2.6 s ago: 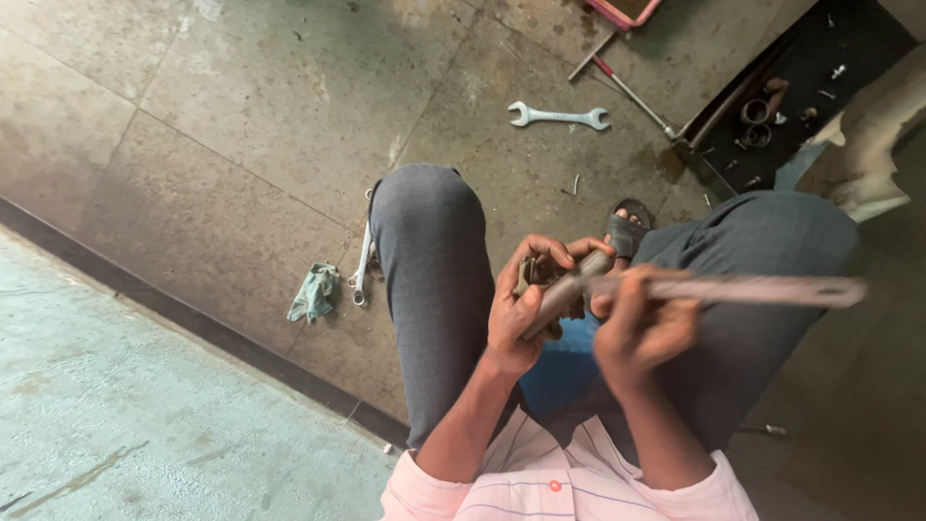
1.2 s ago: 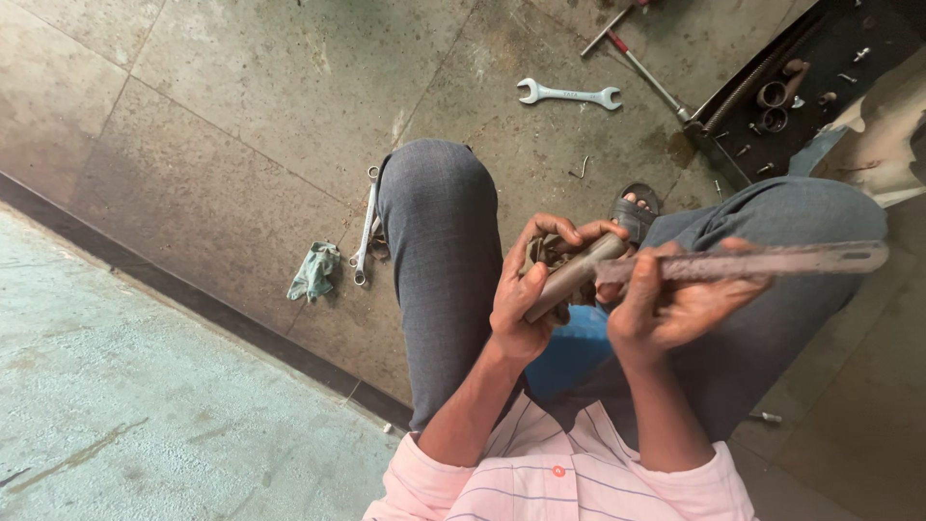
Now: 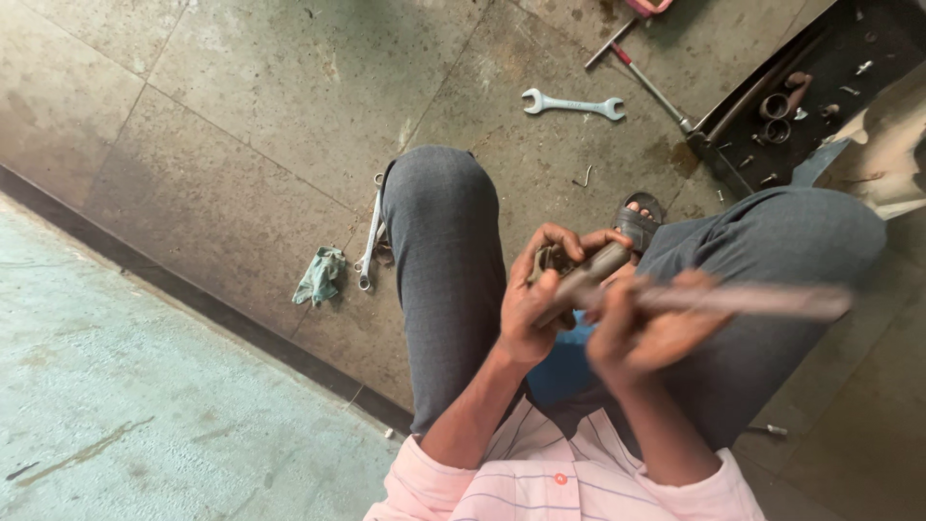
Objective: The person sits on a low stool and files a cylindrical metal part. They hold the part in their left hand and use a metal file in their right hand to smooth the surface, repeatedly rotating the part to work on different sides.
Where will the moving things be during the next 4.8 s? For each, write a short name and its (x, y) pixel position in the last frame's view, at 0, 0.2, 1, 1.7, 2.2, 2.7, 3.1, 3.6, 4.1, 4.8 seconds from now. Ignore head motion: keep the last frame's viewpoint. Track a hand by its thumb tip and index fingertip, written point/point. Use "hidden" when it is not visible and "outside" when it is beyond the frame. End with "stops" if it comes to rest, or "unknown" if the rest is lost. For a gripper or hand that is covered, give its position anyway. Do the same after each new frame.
cylindrical metal tube: (583, 281) (577, 280) (590, 286) (571, 277) (548, 260) (551, 261) (548, 262) stops
flat metal file: (713, 300) (757, 265) (768, 279) (755, 234) (695, 241) (700, 260) (681, 245) (645, 268) (678, 250) (698, 235)
dirty brown rag: (551, 263) (547, 258) (555, 270) (541, 256) (521, 249) stops
left hand: (540, 273)/(572, 253) (544, 279)/(573, 254) (559, 283)/(579, 262) (536, 280)/(568, 245) (526, 254)/(549, 196) (529, 277)/(551, 212) (524, 275)/(550, 220) (518, 281)/(542, 228) (516, 278)/(536, 231) (518, 280)/(534, 234)
right hand: (641, 278)/(730, 265) (655, 264)/(730, 249) (664, 276)/(746, 262) (705, 245)/(696, 252) (591, 249)/(655, 234) (595, 235)/(652, 230) (578, 249)/(628, 237) (560, 275)/(598, 265) (579, 253)/(620, 247) (576, 253)/(616, 248)

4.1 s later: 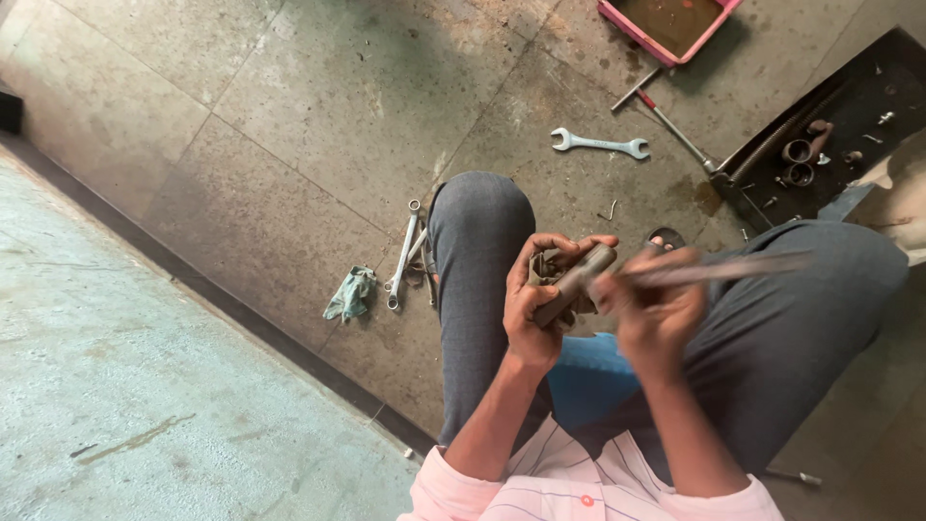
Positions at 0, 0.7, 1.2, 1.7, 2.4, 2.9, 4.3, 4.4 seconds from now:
cylindrical metal tube: (574, 284) (575, 283) (580, 284) (592, 286) (603, 288) (598, 296) (590, 290) (592, 289)
flat metal file: (702, 272) (721, 259) (707, 262) (731, 263) (710, 292) (702, 307) (637, 289) (637, 283)
dirty brown rag: (547, 269) (547, 266) (550, 269) (565, 277) (571, 280) (569, 286) (560, 282) (561, 281)
left hand: (547, 292)/(567, 249) (549, 295)/(564, 252) (557, 297)/(569, 251) (577, 302)/(589, 261) (581, 306)/(592, 268) (580, 313)/(591, 274) (577, 310)/(587, 250) (573, 309)/(585, 251)
right hand: (607, 272)/(646, 268) (603, 273)/(642, 269) (638, 273)/(696, 239) (656, 266)/(730, 246) (642, 283)/(695, 266) (645, 283)/(712, 265) (639, 296)/(642, 283) (633, 288)/(638, 259)

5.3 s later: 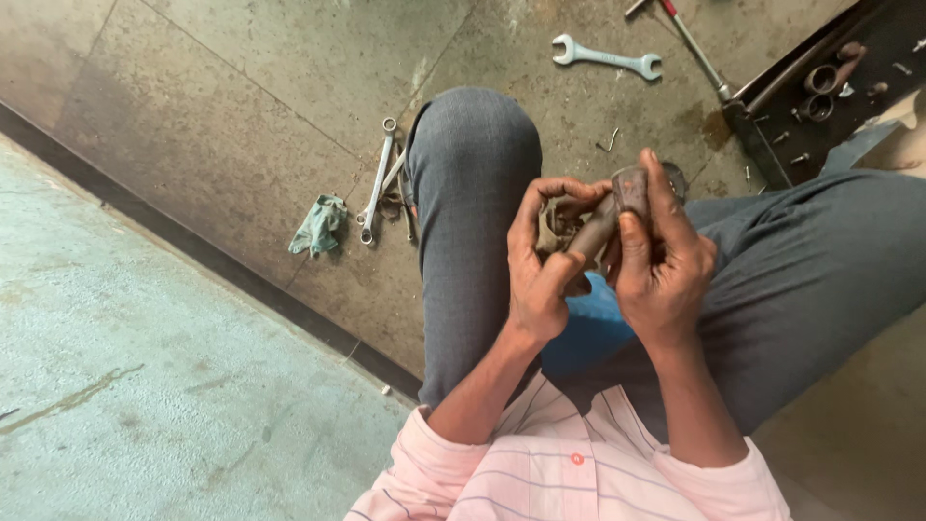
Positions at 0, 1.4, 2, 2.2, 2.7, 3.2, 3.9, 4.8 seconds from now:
cylindrical metal tube: (589, 242) (584, 240) (585, 243) (586, 243) (584, 242) (583, 241) (580, 239) (566, 241)
flat metal file: (629, 210) (625, 219) (650, 217) (629, 220) (639, 218) (634, 221) (653, 251) (666, 231)
dirty brown rag: (558, 226) (552, 219) (549, 222) (550, 223) (549, 225) (551, 224) (617, 251) (614, 189)
left hand: (570, 260)/(579, 198) (557, 255)/(575, 195) (557, 254)/(575, 198) (559, 251)/(574, 197) (558, 253)/(577, 200) (553, 257)/(572, 208) (554, 255)/(563, 193) (538, 236)/(550, 205)
right hand: (624, 219)/(644, 166) (630, 222)/(647, 176) (643, 224)/(659, 198) (621, 226)/(629, 198) (627, 225)/(641, 193) (627, 229)/(639, 202) (648, 256)/(663, 244) (581, 224)/(592, 243)

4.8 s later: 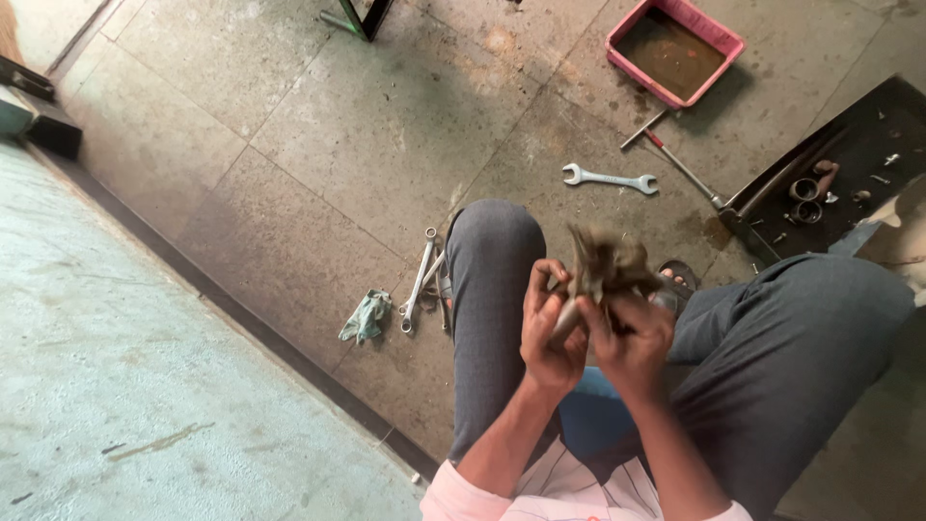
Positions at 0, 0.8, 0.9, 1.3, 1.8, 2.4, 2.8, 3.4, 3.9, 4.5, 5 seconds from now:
cylindrical metal tube: (573, 310) (585, 300) (592, 306) (589, 303) (583, 303) (583, 304) (586, 303) (581, 307) (580, 301) (569, 297) (569, 298)
flat metal file: (658, 301) (661, 365) (653, 362) (679, 318) (625, 291) (623, 288) hidden hidden hidden (607, 266) (610, 262)
dirty brown rag: (611, 268) (649, 313) (631, 317) (601, 310) (570, 311) (581, 333) (588, 336) (577, 342) (568, 331) (575, 334) (577, 333)
left hand: (548, 305)/(558, 282) (544, 300)/(572, 267) (547, 303)/(580, 271) (561, 310)/(573, 274) (561, 309)/(578, 269) (564, 308)/(576, 276) (564, 305)/(582, 276) (550, 307)/(574, 279) (549, 301)/(572, 274) (540, 300)/(563, 273) (539, 305)/(562, 282)
right hand: (586, 296)/(598, 313) (691, 300)/(661, 299) (647, 311)/(628, 313) (641, 328)/(648, 290) (630, 283)/(652, 282) (616, 298)/(631, 293) (612, 288)/(628, 284) (602, 307)/(616, 299) (590, 316)/(605, 306) (603, 282)/(616, 281) (599, 283)/(610, 280)

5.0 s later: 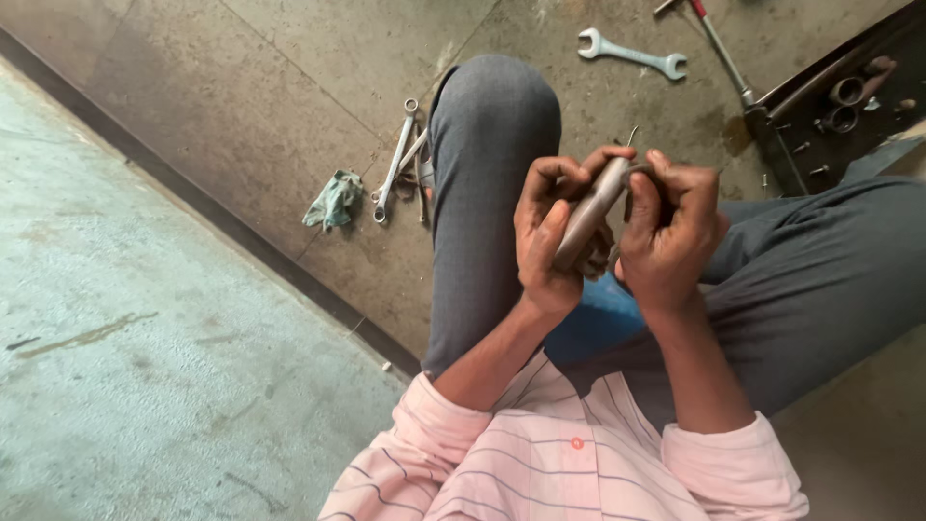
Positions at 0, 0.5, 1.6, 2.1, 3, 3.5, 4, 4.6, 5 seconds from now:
cylindrical metal tube: (592, 213) (591, 213) (588, 228) (601, 242) (616, 231) (617, 220) (613, 224) (601, 214) (618, 215)
flat metal file: (639, 174) (644, 174) hidden (688, 217) (683, 227) (701, 205) (734, 224) (692, 245) (647, 262)
dirty brown rag: (595, 255) (597, 254) (611, 240) (619, 196) (619, 199) (642, 180) (672, 224) (603, 256) (632, 235)
left hand: (555, 218)/(584, 193) (549, 215)/(581, 187) (553, 234)/(571, 187) (590, 227)/(595, 181) (593, 228)/(624, 155) (606, 222)/(616, 162) (591, 232)/(608, 158) (576, 209)/(589, 165) (592, 237)/(598, 163)
right hand: (621, 198)/(636, 195) (624, 194)/(635, 200) (624, 228)/(634, 228) (633, 192)/(658, 190) (615, 215)/(635, 208) (646, 166)/(677, 176) (705, 186)/(721, 175) (627, 229)/(650, 219) (609, 247)/(612, 231)

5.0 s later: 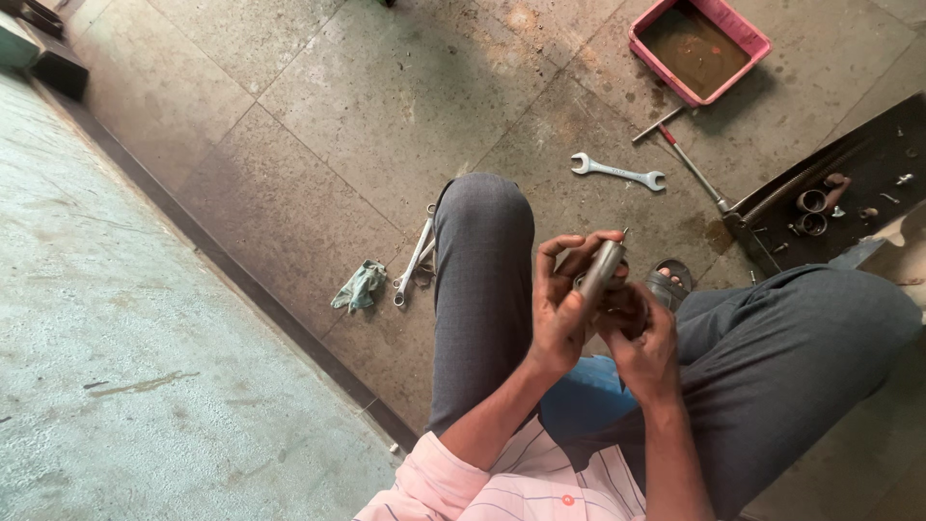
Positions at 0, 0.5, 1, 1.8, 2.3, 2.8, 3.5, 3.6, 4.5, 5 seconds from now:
cylindrical metal tube: (596, 282) (584, 284) (624, 311) (616, 299) (618, 301) (604, 287) (605, 310) (599, 300) stops
flat metal file: (635, 330) (652, 321) (664, 314) (658, 303) (661, 306) (668, 288) (627, 289) (642, 287) (653, 283) (623, 296)
dirty brown rag: (615, 302) (612, 298) (611, 310) (632, 332) (637, 335) (614, 327) (604, 342) (597, 337) (601, 339) (592, 340)
left hand: (572, 298)/(580, 241) (543, 285)/(576, 243) (632, 336)/(641, 273) (609, 318)/(642, 252) (641, 346)/(637, 248) (565, 302)/(623, 242) (564, 303)/(633, 255) (540, 290)/(621, 251) (534, 286)/(613, 256) (529, 288)/(609, 262)
right hand: (600, 315)/(603, 302) (602, 307)/(621, 299) (637, 310)/(653, 283) (654, 308)/(652, 274) (646, 301)/(648, 267) (689, 280)/(660, 252) (621, 297)/(631, 264) (631, 292)/(641, 257) (644, 284)/(656, 250) (615, 306)/(621, 273)

